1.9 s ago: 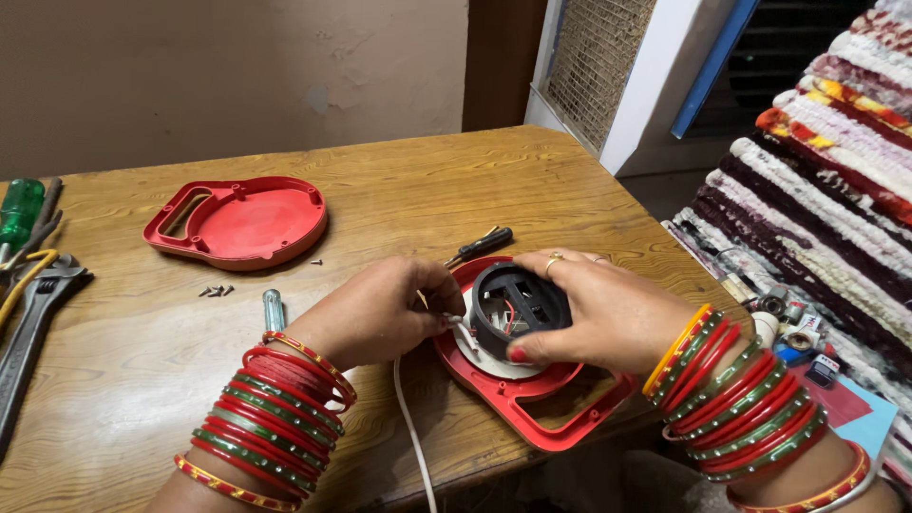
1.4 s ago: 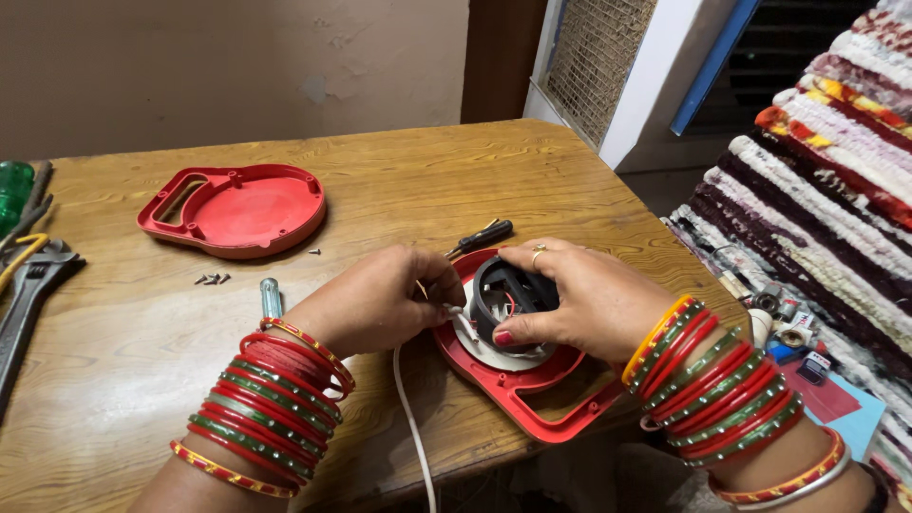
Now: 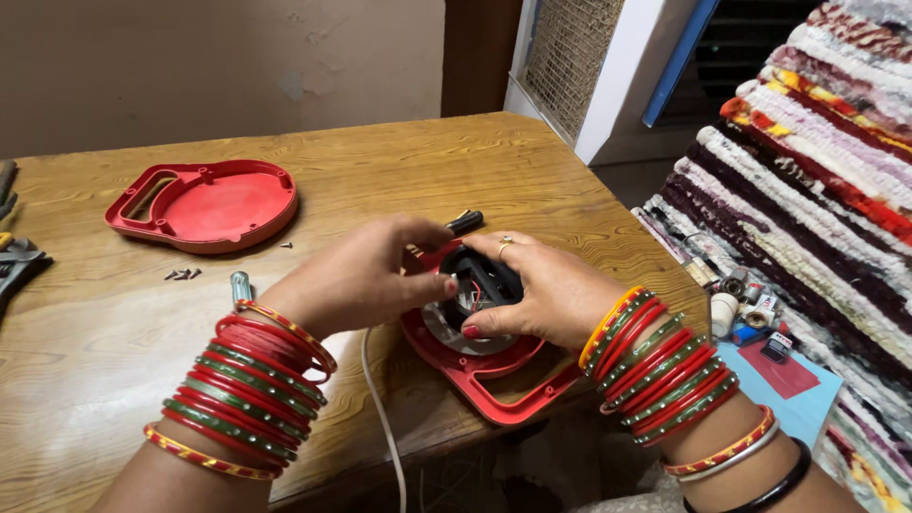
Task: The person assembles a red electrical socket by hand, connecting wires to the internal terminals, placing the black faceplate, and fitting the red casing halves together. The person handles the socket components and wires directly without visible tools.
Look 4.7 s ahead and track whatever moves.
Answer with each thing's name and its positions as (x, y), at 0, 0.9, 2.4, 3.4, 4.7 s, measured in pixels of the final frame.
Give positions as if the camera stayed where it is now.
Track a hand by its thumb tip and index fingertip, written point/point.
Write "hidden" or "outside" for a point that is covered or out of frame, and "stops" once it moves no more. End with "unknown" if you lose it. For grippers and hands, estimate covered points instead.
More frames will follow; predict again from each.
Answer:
dark grey round faceplate: (480, 288) (469, 265) (471, 268) (467, 273) (472, 265)
red casing half with white wired socket: (484, 339) (474, 307) (475, 320) stops
left hand: (455, 284)/(455, 240) (423, 282)/(428, 241) (413, 299)/(424, 282) (419, 277)/(417, 273) (430, 246)/(417, 254)
right hand: (472, 330)/(459, 248) (469, 300)/(444, 226) (479, 315)/(432, 225) (471, 319)/(428, 229) (483, 309)/(464, 218)

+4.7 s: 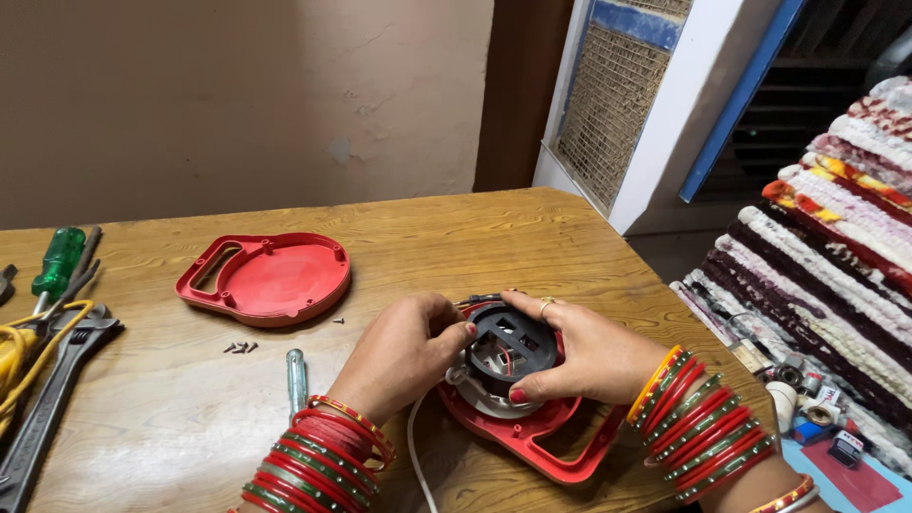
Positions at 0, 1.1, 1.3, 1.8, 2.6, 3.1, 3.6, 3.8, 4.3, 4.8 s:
dark grey round faceplate: (510, 346) (517, 336) (509, 312) (459, 278) (461, 290) (414, 284) (429, 295) (406, 286) stops
red casing half with white wired socket: (513, 405) (512, 403) (517, 388) (513, 391) (516, 397) (518, 394) (516, 392) (519, 393) stops
left hand: (470, 326)/(456, 331) (469, 325)/(458, 332) (456, 300)/(451, 313) (410, 276)/(413, 293) (412, 286)/(414, 308) (371, 285)/(368, 304) (418, 283)/(409, 279) (461, 316)/(457, 317) (477, 332)/(474, 333) (488, 340)/(489, 327)
right hand: (521, 394)/(501, 295) (526, 392)/(509, 297) (562, 305)/(537, 263) (526, 327)/(510, 327) (515, 327)/(517, 335) (512, 328)/(505, 332) (518, 356)/(528, 309) (531, 429)/(527, 323) stops

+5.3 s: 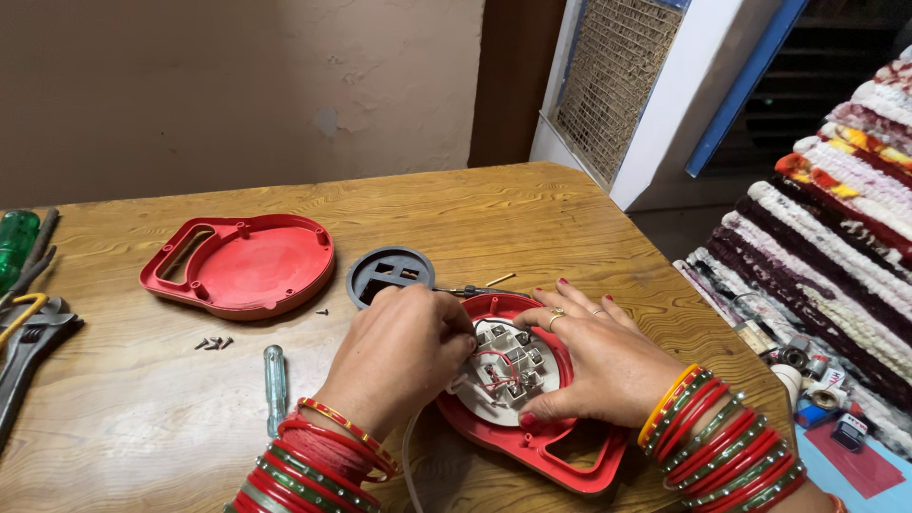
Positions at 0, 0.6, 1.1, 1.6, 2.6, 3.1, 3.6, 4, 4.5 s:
left hand: (464, 340)/(461, 334) (457, 331)/(452, 327) (477, 317)/(474, 319) (476, 344)/(475, 326) (466, 349)/(463, 336) (459, 361)/(451, 344) (474, 339)/(474, 324) (470, 340)/(480, 324) (483, 340)/(486, 323)
right hand: (526, 422)/(515, 317) (523, 421)/(515, 318) (526, 420)/(514, 316) (527, 421)/(516, 317) (529, 413)/(515, 314) (531, 325)/(520, 299) (506, 330)/(486, 308) (512, 322)/(492, 318) (511, 319)/(492, 311)

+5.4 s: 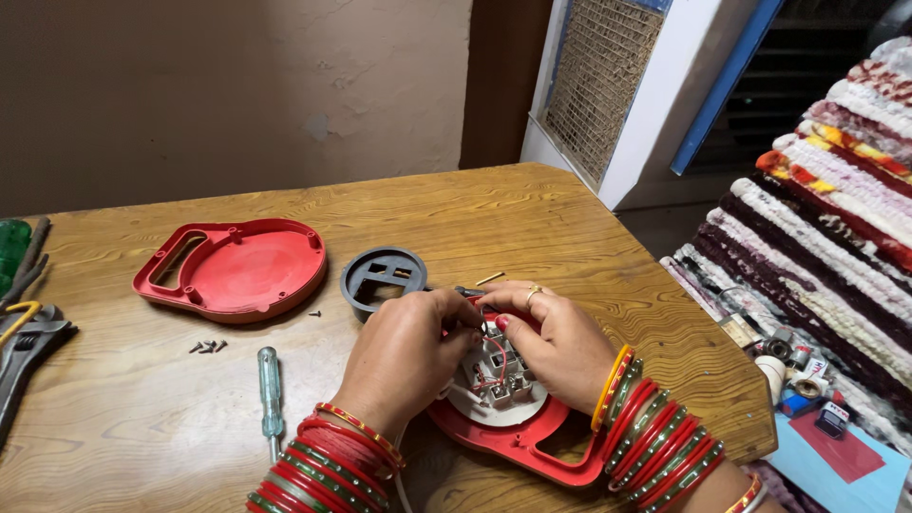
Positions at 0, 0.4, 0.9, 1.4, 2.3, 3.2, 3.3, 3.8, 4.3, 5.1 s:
red casing half with white wired socket: (506, 385) (503, 387) (505, 389) (519, 375) (537, 363) stops
left hand: (473, 335)/(473, 319) (470, 332)/(469, 323) (475, 338)/(478, 317) (493, 327)/(495, 308) (512, 307)/(509, 302) (524, 323)/(512, 310) (523, 321)/(505, 312) (521, 315)/(512, 310) (518, 321)/(522, 314) (511, 328)/(505, 316)
right hand: (499, 319)/(479, 313) (499, 323)/(481, 313) (500, 320)/(481, 310) (520, 310)/(497, 300) (553, 313)/(534, 292) (554, 316)/(535, 296) stops

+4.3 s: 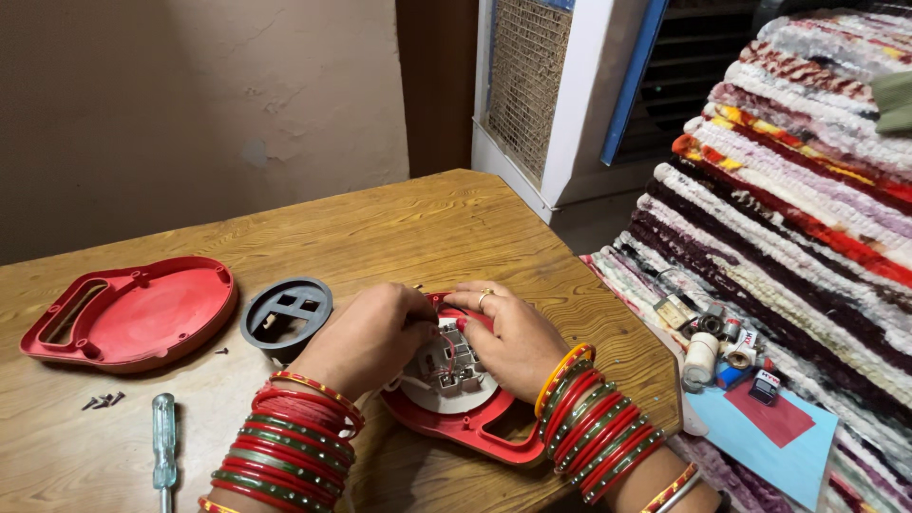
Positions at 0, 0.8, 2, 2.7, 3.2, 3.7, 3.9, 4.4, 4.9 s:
red casing half with white wired socket: (455, 373) (454, 375) (456, 366) (464, 362) (470, 364) (468, 365) (468, 367) (468, 368) (477, 367)
left hand: (426, 330)/(434, 321) (426, 336)/(422, 324) (383, 319)/(384, 304) (436, 338)/(433, 325) (451, 361)/(462, 337) (447, 356)/(457, 334) (451, 357)/(460, 343) (452, 361)/(462, 351) (469, 380)/(465, 364)
right hand: (467, 323)/(451, 303) (466, 324)/(449, 304) (485, 323)/(475, 298) (481, 375)/(483, 357) (484, 355)/(479, 350) (487, 382)/(480, 346) (483, 379)/(481, 349) (484, 377)/(481, 349) (483, 374)/(479, 338)

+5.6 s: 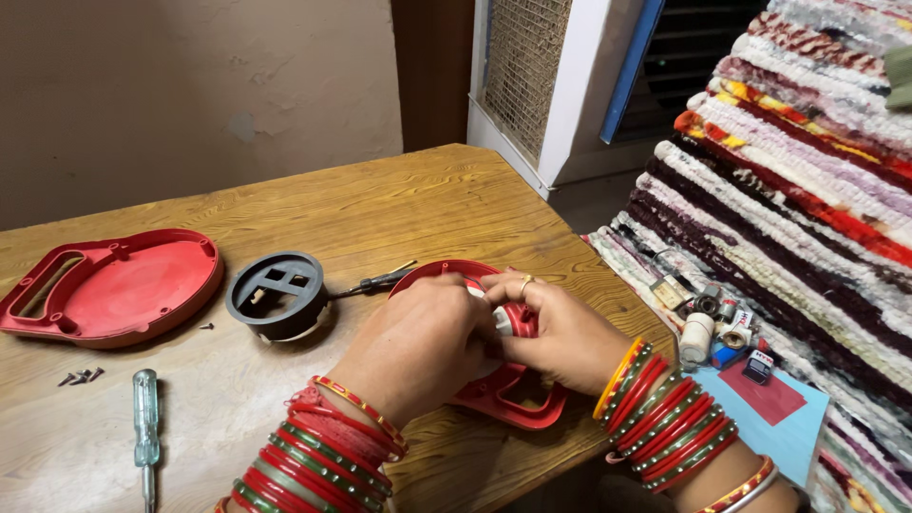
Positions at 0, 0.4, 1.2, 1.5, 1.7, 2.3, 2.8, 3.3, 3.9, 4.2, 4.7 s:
left hand: (486, 358)/(487, 342) (490, 355)/(480, 344) (464, 328)/(431, 283) (460, 325)/(423, 290) (447, 314)/(414, 287) (424, 314)/(429, 283) (423, 338)/(449, 293) (420, 337)/(450, 287) (431, 321)/(456, 276) (430, 331)/(458, 307) (445, 340)/(463, 326)
right hand: (496, 342)/(479, 315) (512, 306)/(490, 289) (504, 315)/(496, 286) (481, 326)/(488, 272) (484, 334)/(485, 271) (481, 337)/(470, 264) (483, 337)/(465, 275) (487, 337)/(483, 278) (485, 338)/(479, 281) (482, 337)/(466, 259) (491, 332)/(484, 282)

